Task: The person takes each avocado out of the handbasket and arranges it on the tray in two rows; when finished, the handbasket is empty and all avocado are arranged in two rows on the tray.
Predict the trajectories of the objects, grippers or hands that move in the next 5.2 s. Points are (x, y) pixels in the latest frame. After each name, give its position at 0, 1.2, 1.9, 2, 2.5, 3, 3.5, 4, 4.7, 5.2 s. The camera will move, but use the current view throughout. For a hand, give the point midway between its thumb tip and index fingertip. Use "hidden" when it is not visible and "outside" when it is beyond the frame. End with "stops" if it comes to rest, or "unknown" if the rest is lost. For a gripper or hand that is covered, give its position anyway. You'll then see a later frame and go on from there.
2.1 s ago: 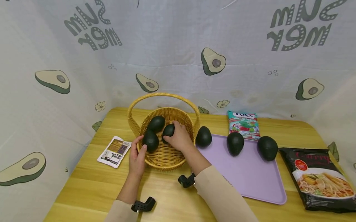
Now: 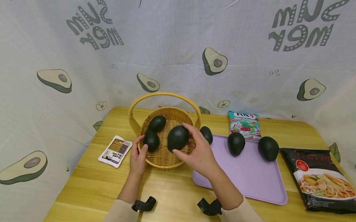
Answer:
dark green avocado: (178, 139) (205, 157) (202, 167) stops
right hand: (184, 138) (210, 154) (206, 164) (206, 165) (205, 167) (205, 167) (206, 167) (207, 163) (191, 161) (170, 158)

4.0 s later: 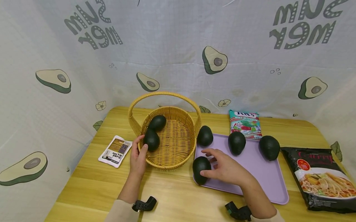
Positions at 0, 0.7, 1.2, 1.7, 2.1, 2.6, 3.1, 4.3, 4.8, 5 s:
dark green avocado: (151, 140) (151, 140) (151, 140) (151, 140) (151, 140) (150, 139) (149, 140) (155, 128) (157, 127) (159, 128)
right hand: (208, 163) (191, 161) (170, 158) (162, 148) (157, 137) (155, 134) (154, 137) (160, 126) (163, 126) (165, 126)

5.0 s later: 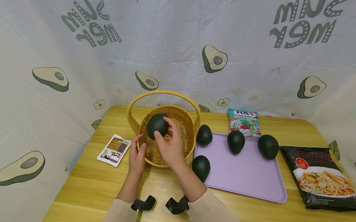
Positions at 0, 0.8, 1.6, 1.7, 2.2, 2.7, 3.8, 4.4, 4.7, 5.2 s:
dark green avocado: (158, 127) (171, 132) (194, 139) (201, 140) (219, 149) (233, 165) (238, 178) (233, 177) (240, 179) (240, 178)
right hand: (165, 125) (181, 129) (203, 136) (209, 137) (227, 144) (237, 160) (245, 171) (237, 172) (244, 172) (245, 172)

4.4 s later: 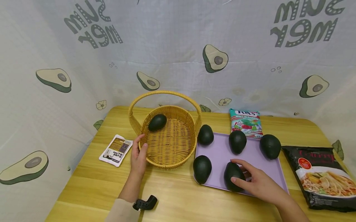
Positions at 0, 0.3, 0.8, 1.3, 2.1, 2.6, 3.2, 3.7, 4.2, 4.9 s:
dark green avocado: (235, 177) (241, 178) stops
right hand: (239, 172) (245, 172) (247, 172) (250, 171) (237, 156) (193, 156) (166, 140) (158, 125) (161, 121) (159, 126)

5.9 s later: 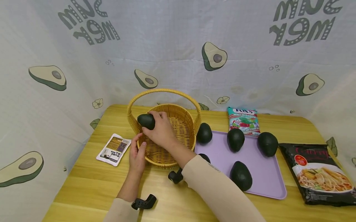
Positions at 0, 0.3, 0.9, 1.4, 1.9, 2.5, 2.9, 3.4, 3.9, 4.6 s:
dark green avocado: (147, 121) (147, 124) (154, 132) (168, 139) (184, 142) (223, 146) (248, 151) (272, 160) (278, 174) (280, 181)
right hand: (152, 120) (151, 122) (158, 131) (169, 138) (185, 140) (222, 139) (247, 143) (277, 152) (281, 165) (282, 176)

